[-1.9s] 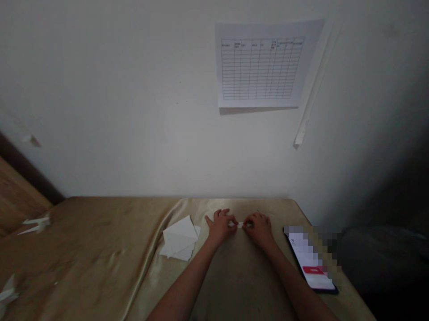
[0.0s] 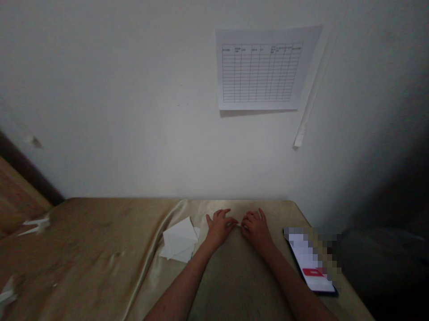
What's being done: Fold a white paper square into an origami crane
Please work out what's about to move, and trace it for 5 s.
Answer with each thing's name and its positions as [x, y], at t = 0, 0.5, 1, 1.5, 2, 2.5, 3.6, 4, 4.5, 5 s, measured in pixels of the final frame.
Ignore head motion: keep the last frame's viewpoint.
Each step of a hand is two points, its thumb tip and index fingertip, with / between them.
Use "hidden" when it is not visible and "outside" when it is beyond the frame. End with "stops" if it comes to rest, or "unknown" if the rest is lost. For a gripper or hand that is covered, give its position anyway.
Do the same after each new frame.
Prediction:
folded white origami paper: [239, 225] [241, 216] [244, 216] [242, 216] [243, 217] [243, 218] [241, 219] stops

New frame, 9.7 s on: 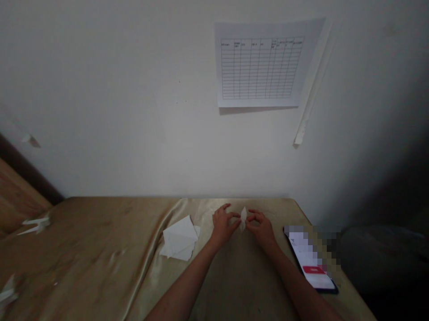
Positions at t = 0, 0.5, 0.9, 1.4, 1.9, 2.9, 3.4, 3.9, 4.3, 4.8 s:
folded white origami paper: [243, 218] [242, 220] [241, 224] stops
left hand: [239, 222]/[239, 217] [238, 223]/[239, 222] [237, 226]/[238, 228] [237, 229]/[238, 223] [239, 229]/[240, 225] [239, 226]/[242, 216] [239, 221]/[239, 216] [234, 222]/[234, 217] [234, 227]/[232, 226] [239, 232]/[239, 226]

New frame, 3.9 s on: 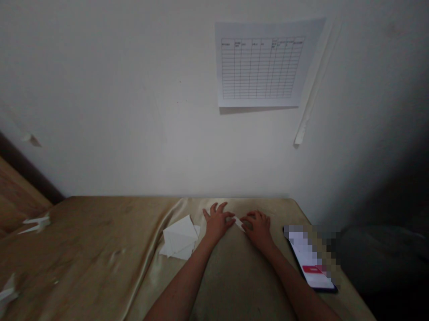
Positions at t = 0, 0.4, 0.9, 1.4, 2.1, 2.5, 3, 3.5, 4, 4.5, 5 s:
left hand: [234, 221]/[234, 217] [234, 226]/[232, 226] [239, 232]/[239, 225] [240, 231]/[239, 229] [239, 229]/[239, 225] [240, 228]/[240, 224] [240, 227]/[242, 221] [240, 226]/[242, 220] [241, 226]/[242, 218] [241, 227]/[241, 213] [240, 227]/[242, 222]

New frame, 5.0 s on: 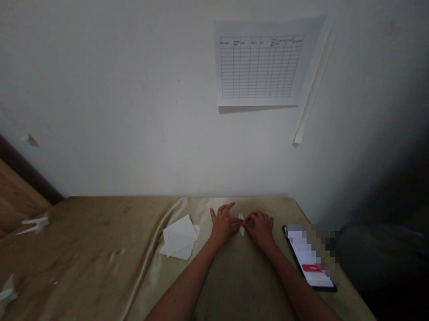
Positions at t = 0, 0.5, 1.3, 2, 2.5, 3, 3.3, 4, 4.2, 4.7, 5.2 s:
left hand: [240, 226]/[242, 221] [241, 227]/[243, 215] [240, 221]/[239, 219] [241, 224]/[239, 218] [240, 229]/[239, 218] [240, 236]/[239, 218] [240, 229]/[240, 218] [241, 225]/[239, 218] [241, 228]/[239, 218] [242, 238]/[239, 218] [241, 240]/[239, 217]
right hand: [246, 223]/[246, 222] [245, 224]/[246, 223] [246, 221]/[244, 219] [243, 222]/[244, 219] [243, 229]/[243, 219] [242, 237]/[243, 220] [243, 229]/[243, 220] [244, 224]/[243, 219] [243, 225]/[243, 218] [245, 232]/[243, 219] [242, 238]/[243, 220]

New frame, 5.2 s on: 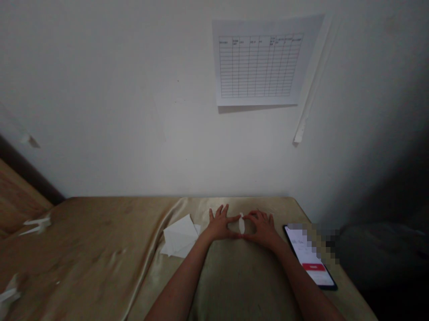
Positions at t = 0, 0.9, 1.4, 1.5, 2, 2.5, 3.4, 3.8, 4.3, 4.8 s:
left hand: [241, 239]/[239, 216] [240, 230]/[239, 218] [241, 227]/[239, 218] [240, 227]/[239, 218] [241, 225]/[239, 218] [239, 228]/[239, 221] [239, 224]/[238, 221] stops
right hand: [242, 237]/[243, 219] [246, 226]/[242, 225] [247, 227]/[241, 223] [246, 226]/[240, 223] [245, 225]/[240, 224] [244, 224]/[240, 225] [243, 223]/[241, 223] stops

